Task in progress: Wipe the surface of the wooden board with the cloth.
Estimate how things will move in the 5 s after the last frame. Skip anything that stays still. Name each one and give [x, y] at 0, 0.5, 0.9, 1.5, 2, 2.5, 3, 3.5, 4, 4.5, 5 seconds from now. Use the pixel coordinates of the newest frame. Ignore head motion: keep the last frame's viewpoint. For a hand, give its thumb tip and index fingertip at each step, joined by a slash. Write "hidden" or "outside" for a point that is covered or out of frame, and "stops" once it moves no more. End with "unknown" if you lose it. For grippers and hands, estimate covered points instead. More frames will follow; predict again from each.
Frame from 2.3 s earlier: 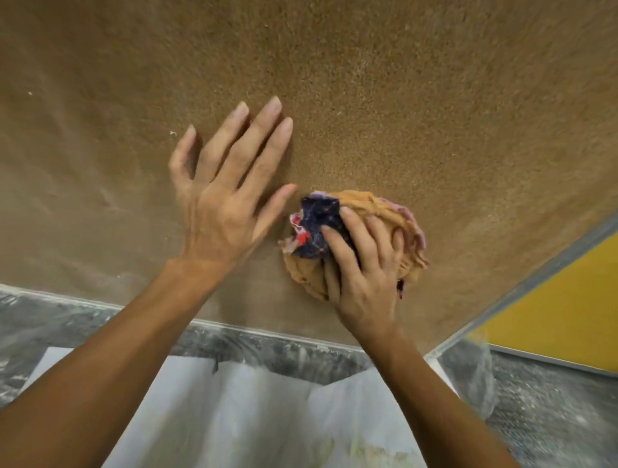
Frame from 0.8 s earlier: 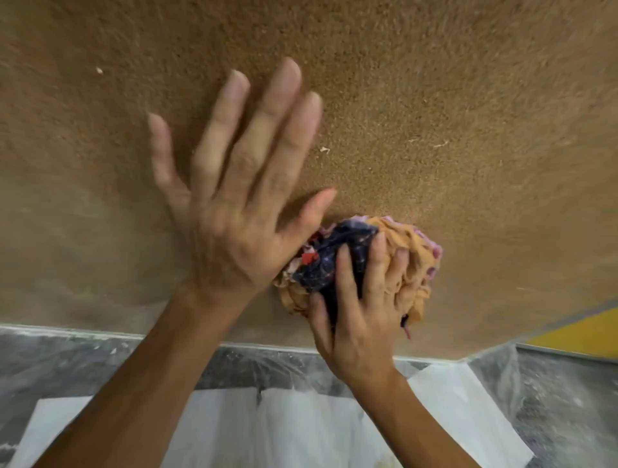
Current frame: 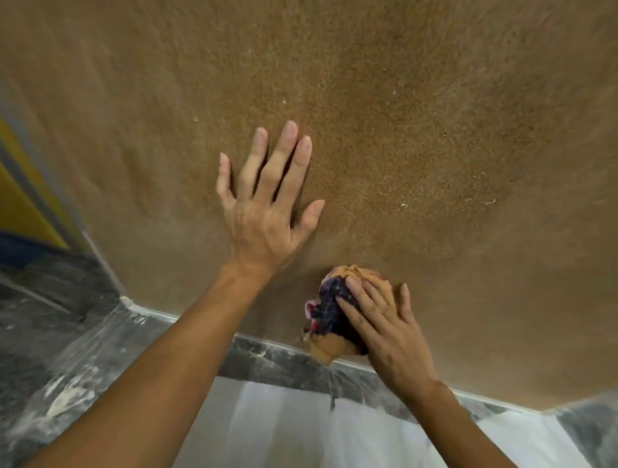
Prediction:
orange, navy and pink cloth: [346, 311] [335, 284] [323, 290] [284, 269] [325, 246] [310, 217] [240, 194] [177, 216] [150, 187] [77, 138] [103, 222]
left hand: [317, 190]/[296, 134] [297, 184]/[301, 142] [290, 181]/[298, 141] [246, 178]/[238, 129] [204, 167]/[210, 123] [179, 163]/[177, 117] [133, 153]/[133, 111] [70, 157]/[88, 115] [71, 152]/[13, 102] [31, 146]/[49, 150] [35, 202]/[78, 221]
right hand: [371, 321]/[344, 284] [344, 292]/[331, 260] [305, 308]/[281, 275] [289, 284]/[264, 246] [307, 254]/[307, 215] [291, 231]/[297, 187] [226, 211]/[230, 162] [166, 229]/[154, 184] [140, 198]/[128, 156] [68, 154]/[46, 105] [97, 237]/[80, 195]

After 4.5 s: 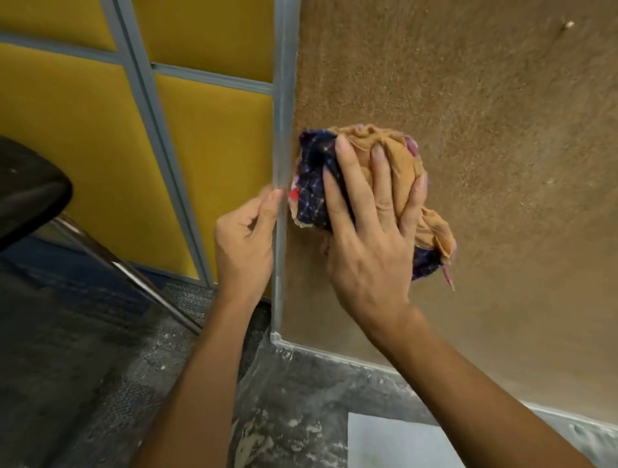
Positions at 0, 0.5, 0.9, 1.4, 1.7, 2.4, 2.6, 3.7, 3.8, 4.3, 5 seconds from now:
orange, navy and pink cloth: [367, 193] [324, 269] [317, 326] [324, 339] [363, 355] [373, 364] [364, 359] [376, 377] [375, 397] [399, 348] [448, 367]
left hand: [274, 195]/[289, 198] [248, 249]/[280, 266] [282, 268]/[269, 252] [281, 266]/[276, 252] [280, 265]/[281, 260] [281, 275]/[279, 300] [303, 285]/[290, 290] [316, 299]/[284, 290] [316, 298]/[285, 293] [348, 311]/[272, 300] [338, 312]/[279, 306]
right hand: [346, 209]/[338, 159] [315, 285]/[298, 241] [302, 342]/[282, 311] [303, 355]/[283, 331] [350, 375]/[332, 348] [368, 380]/[348, 357] [365, 372]/[356, 350] [349, 397]/[346, 385] [369, 393]/[366, 380] [399, 352]/[393, 344] [437, 354]/[441, 346]

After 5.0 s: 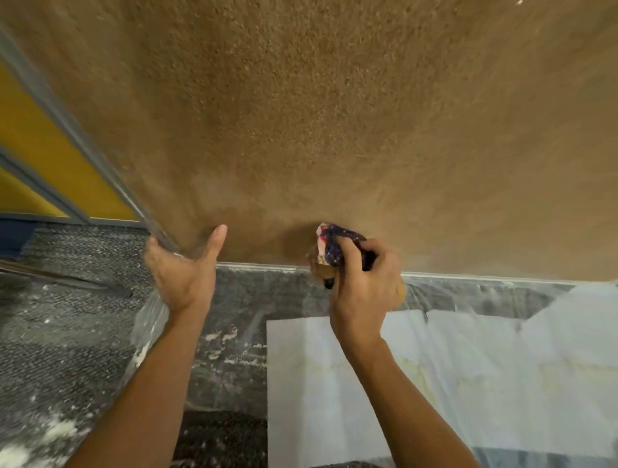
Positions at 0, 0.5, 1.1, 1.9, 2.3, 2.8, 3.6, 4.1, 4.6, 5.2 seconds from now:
orange, navy and pink cloth: [348, 259] [338, 280] [348, 280] [367, 281] [415, 278] [414, 289] [460, 279] [459, 289] [494, 289] [414, 270]
left hand: [222, 223]/[163, 230] [317, 236]/[222, 233] [314, 229]/[221, 234] [347, 318]/[324, 314] [374, 303]/[334, 280] [391, 255]/[326, 242] [404, 236]/[330, 240] [402, 236]/[332, 242] [437, 247]/[360, 246] [384, 277]/[371, 241]
right hand: [338, 248]/[339, 239] [339, 285]/[333, 270] [354, 283]/[350, 270] [374, 288]/[373, 277] [426, 284]/[419, 258] [422, 290]/[414, 287] [479, 288]/[464, 274] [465, 290]/[454, 287] [519, 280]/[497, 267] [416, 279]/[414, 260]

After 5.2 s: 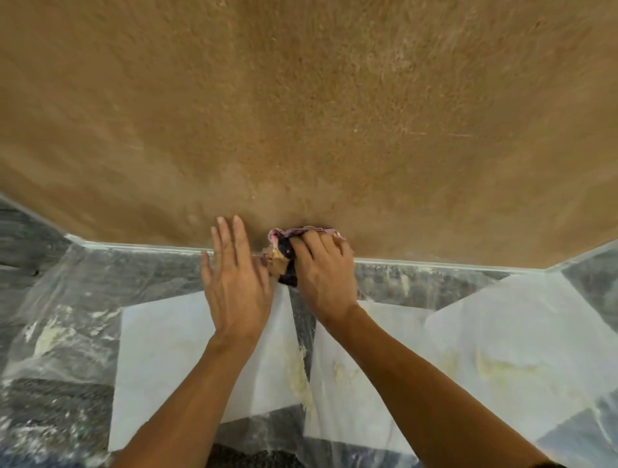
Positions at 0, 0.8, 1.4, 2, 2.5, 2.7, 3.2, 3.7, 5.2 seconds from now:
orange, navy and pink cloth: [295, 253] [349, 257] [328, 274] [357, 268] [340, 249] [343, 250] [404, 265] [397, 276] [475, 277]
left hand: [252, 259]/[230, 220] [291, 248]/[300, 216] [274, 259]/[293, 214] [341, 293]/[353, 272] [277, 259]/[287, 236] [281, 253]/[287, 242] [347, 252]/[342, 243] [363, 254]/[360, 244] [441, 207]/[478, 168]
right hand: [297, 262]/[297, 242] [361, 263]/[354, 244] [350, 281]/[334, 264] [363, 256]/[359, 241] [310, 267]/[332, 239] [350, 252]/[335, 238] [409, 281]/[411, 256] [399, 297]/[404, 282] [480, 284]/[492, 279]

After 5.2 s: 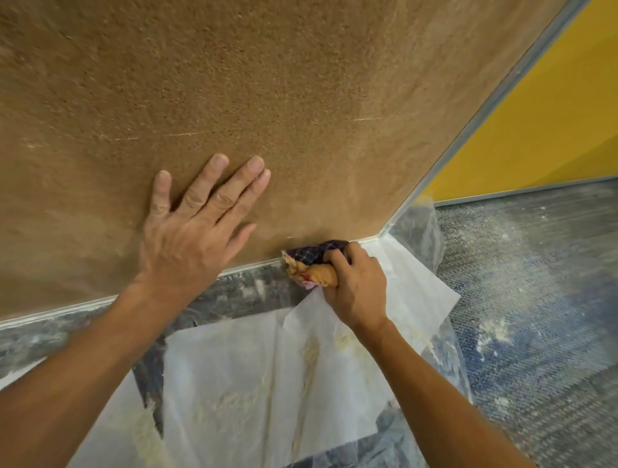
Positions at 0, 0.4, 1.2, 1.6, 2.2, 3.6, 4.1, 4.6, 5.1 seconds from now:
orange, navy and pink cloth: [317, 264] [301, 266] [313, 264] [345, 236] [369, 237] [348, 274] [354, 275] [348, 280] [349, 281]
left hand: [247, 209]/[252, 165] [251, 211]/[254, 169] [262, 217]/[252, 177] [270, 218]/[251, 179] [268, 219]/[253, 181] [347, 322]/[359, 305] [270, 296]/[261, 261] [266, 310]/[246, 274] [264, 311]/[247, 274]
right hand: [322, 269]/[330, 262] [311, 275]/[315, 268] [322, 274]/[322, 261] [354, 241]/[353, 233] [373, 236]/[382, 236] [340, 265]/[357, 241] [362, 241]/[382, 240] [368, 238]/[373, 241] [362, 247]/[373, 240]

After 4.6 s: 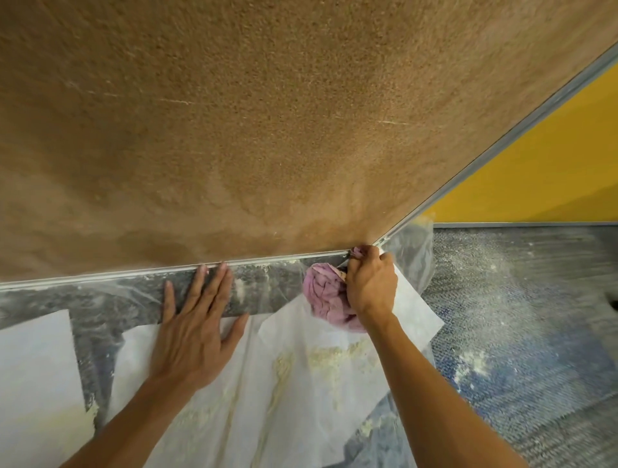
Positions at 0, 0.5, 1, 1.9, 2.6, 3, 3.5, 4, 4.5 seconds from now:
orange, navy and pink cloth: [333, 291] [334, 293] [328, 303] [272, 315] [218, 311] [229, 304] [210, 339] [126, 310] [103, 326]
left hand: [242, 315]/[225, 272] [240, 314]/[226, 272] [235, 321]/[222, 280] [150, 335]/[121, 295] [133, 337]/[105, 291] [63, 337]/[53, 304] [36, 346]/[36, 311] outside outside
right hand: [361, 251]/[364, 255] [352, 260]/[364, 253] [338, 259]/[327, 251] [279, 278]/[275, 276] [227, 266]/[226, 276] [246, 257]/[258, 267] [194, 284]/[211, 296] [159, 266]/[160, 286] [124, 275]/[139, 287]

